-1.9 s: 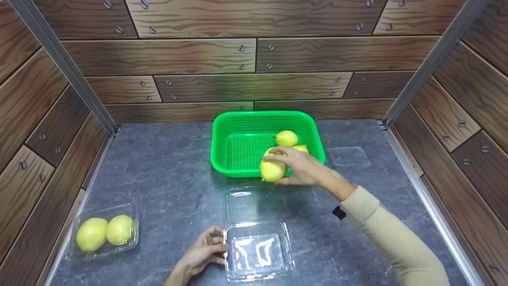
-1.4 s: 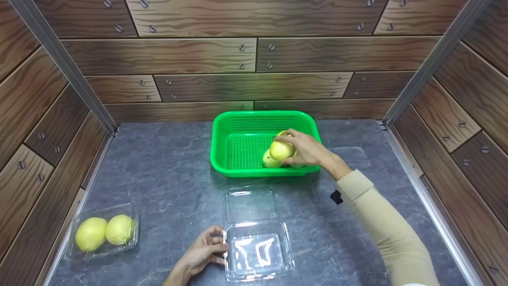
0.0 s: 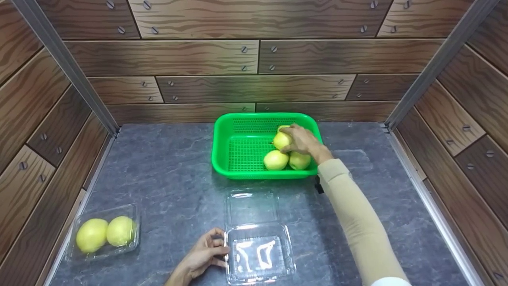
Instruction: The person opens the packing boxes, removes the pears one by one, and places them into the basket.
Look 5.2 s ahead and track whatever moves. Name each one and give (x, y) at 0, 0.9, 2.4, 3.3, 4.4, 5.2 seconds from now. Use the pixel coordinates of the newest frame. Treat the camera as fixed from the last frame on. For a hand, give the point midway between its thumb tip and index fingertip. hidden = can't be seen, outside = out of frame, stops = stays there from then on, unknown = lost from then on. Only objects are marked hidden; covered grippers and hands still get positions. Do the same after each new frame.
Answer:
empty clear plastic clamshell box: (256, 238) (256, 238) (259, 236) (264, 234) (276, 231) (289, 227)
left hand: (237, 246) (237, 245) (240, 245) (246, 244) (259, 242) (255, 222)
right hand: (286, 145) (285, 147) (296, 145) (301, 187) (309, 221) (322, 222)

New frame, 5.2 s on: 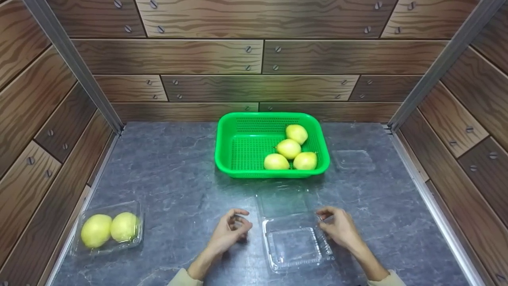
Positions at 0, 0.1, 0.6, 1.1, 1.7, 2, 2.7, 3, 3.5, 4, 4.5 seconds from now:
empty clear plastic clamshell box: (291, 226) (293, 226) (303, 225) (315, 222) (328, 220) (337, 219) (359, 217) (369, 214) (382, 215) stops
left hand: (258, 220) (256, 216) (252, 201) (250, 183) (250, 175) stops
right hand: (324, 221) (327, 221) (335, 219) (345, 216) (359, 214) (368, 213) (390, 210) (400, 207) (413, 208) (414, 207) (398, 194)

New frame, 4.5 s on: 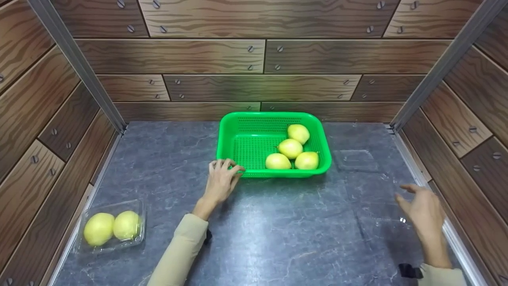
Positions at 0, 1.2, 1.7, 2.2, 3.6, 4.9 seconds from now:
left hand: (252, 175) (252, 176) (252, 176) (252, 176) (162, 201) (137, 221)
right hand: (400, 194) (310, 179) (299, 176) stops

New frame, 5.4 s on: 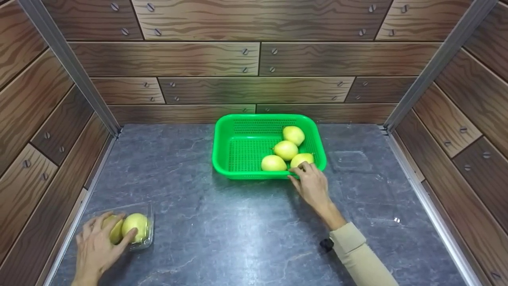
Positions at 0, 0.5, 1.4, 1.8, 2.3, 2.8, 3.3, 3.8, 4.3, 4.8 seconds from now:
clear clamshell box with two pears: (121, 229) (136, 226) (162, 220) (172, 219) (186, 218) (198, 218) (212, 218) (222, 218) (232, 219) (232, 219)
left hand: (143, 223) (157, 220) (183, 217) (192, 216) (206, 214) (218, 215) (231, 216) (241, 217) (250, 218) (247, 217)
right hand: (295, 177) (295, 177) (295, 177) (295, 177) (295, 177) (295, 177) (295, 177) (295, 177) (289, 183) (274, 210)

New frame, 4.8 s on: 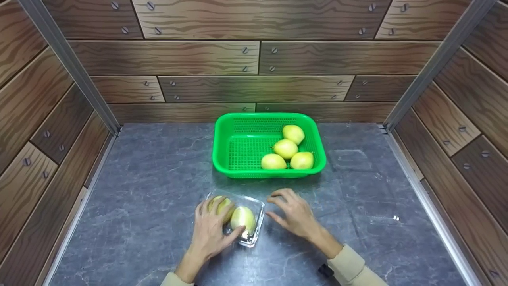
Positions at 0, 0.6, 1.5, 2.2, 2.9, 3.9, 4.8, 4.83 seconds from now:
left hand: (247, 215) (230, 221) (236, 219) (223, 211) (216, 223) (227, 228) stops
right hand: (274, 209) (264, 222) (267, 228) (267, 230) (270, 234) (269, 236) stops

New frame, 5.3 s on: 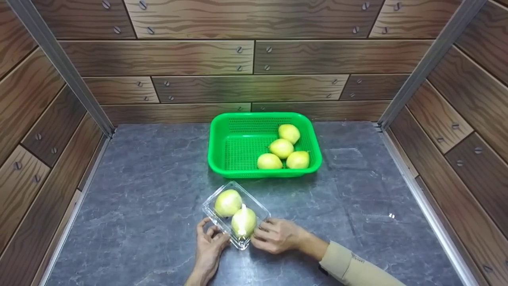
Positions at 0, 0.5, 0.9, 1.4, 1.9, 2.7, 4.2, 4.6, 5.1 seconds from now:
clear clamshell box with two pears: (236, 214) (237, 214) (237, 215) (237, 215) (238, 217) (239, 220) (248, 219) (250, 218) (251, 217)

